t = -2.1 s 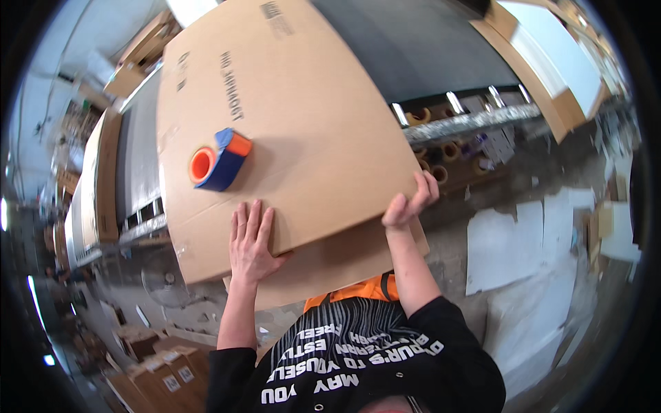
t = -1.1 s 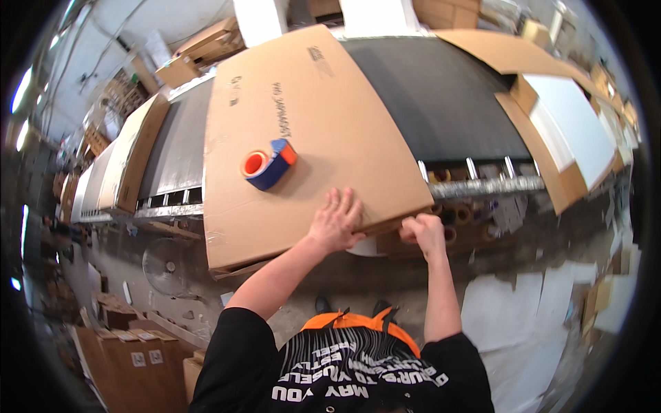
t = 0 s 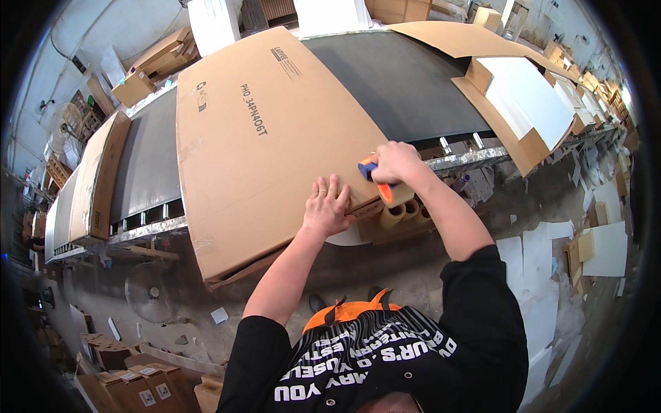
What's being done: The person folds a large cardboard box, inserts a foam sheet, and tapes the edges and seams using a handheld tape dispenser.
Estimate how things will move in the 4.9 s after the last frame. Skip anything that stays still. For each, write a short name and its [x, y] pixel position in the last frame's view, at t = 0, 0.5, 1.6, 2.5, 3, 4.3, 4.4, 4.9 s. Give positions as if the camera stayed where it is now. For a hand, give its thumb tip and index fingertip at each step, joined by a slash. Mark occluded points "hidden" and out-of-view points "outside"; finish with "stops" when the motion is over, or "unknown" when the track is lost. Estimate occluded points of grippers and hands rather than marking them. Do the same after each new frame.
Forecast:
large flat cardboard box: [274, 145] [284, 148] [282, 148] [262, 160] [201, 174] [137, 231] stops
blue and orange tape dispenser: [386, 184] [382, 213] [419, 279] [369, 269] [182, 257] [195, 332] [193, 330] [199, 333]
left hand: [351, 219]/[346, 185] [342, 221]/[337, 189] [336, 222]/[331, 190] [218, 281]/[206, 245] [221, 278]/[203, 249] [198, 304]/[195, 295] [197, 300]/[193, 296] [189, 276]/[196, 279]
right hand: [384, 171]/[384, 166] [389, 218]/[389, 214] [419, 281]/[416, 267] [390, 273]/[367, 246] [199, 258]/[194, 234] [216, 336]/[211, 312] [214, 334]/[210, 310] [224, 335]/[208, 318]

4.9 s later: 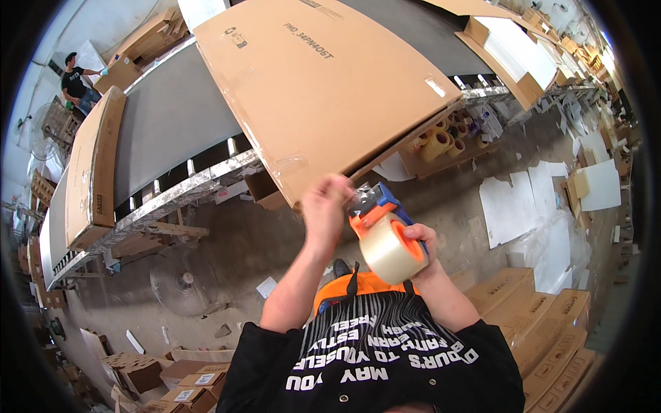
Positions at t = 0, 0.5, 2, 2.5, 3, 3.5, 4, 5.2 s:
large flat cardboard box: [322, 88] [316, 89] [317, 91] [314, 90] [355, 68] [337, 71] [273, 104] [261, 132]
blue and orange tape dispenser: [388, 235] [385, 188] [441, 184] [459, 122] [405, 158] [370, 167] [250, 244] [211, 255]
left hand: [340, 176]/[348, 180] [319, 198]/[305, 165] [315, 194]/[288, 167] [302, 203]/[275, 179] [444, 157]/[451, 156] [412, 128]/[411, 128] [298, 200]/[307, 191] [232, 233]/[265, 210]
right hand: [410, 230]/[373, 225] [402, 190]/[389, 165] [450, 186]/[442, 168] [466, 118]/[455, 116] [412, 150]/[413, 138] [379, 169]/[386, 154] [252, 248]/[278, 228] [211, 260]/[227, 240]

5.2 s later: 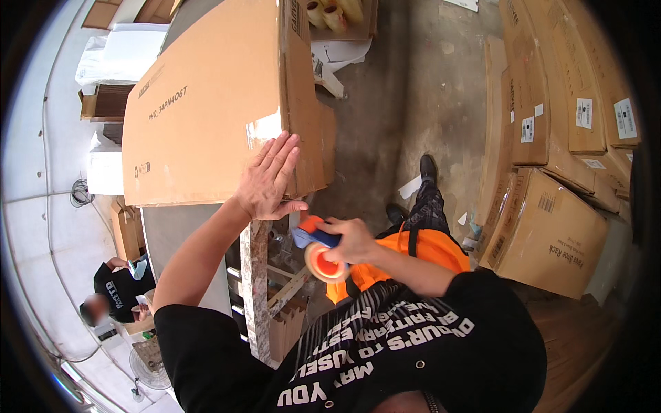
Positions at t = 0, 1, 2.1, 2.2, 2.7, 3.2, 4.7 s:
large flat cardboard box: [217, 114] [212, 110] [204, 100] [201, 101] [207, 111] [205, 120] [212, 146]
blue and orange tape dispenser: [322, 251] [301, 259] [298, 9] [323, 6] [330, 0] [366, 12] outside
left hand: [307, 205]/[297, 146] [300, 217]/[305, 199] [272, 7]/[243, 3] [280, 6]/[256, 1] [276, 8]/[275, 14] [273, 13]/[265, 14] outside
right hand: [327, 254]/[318, 224] [314, 267]/[302, 260] [296, 1]/[279, 16] outside/[303, 14] outside/[309, 11] [370, 8]/[347, 22] outside

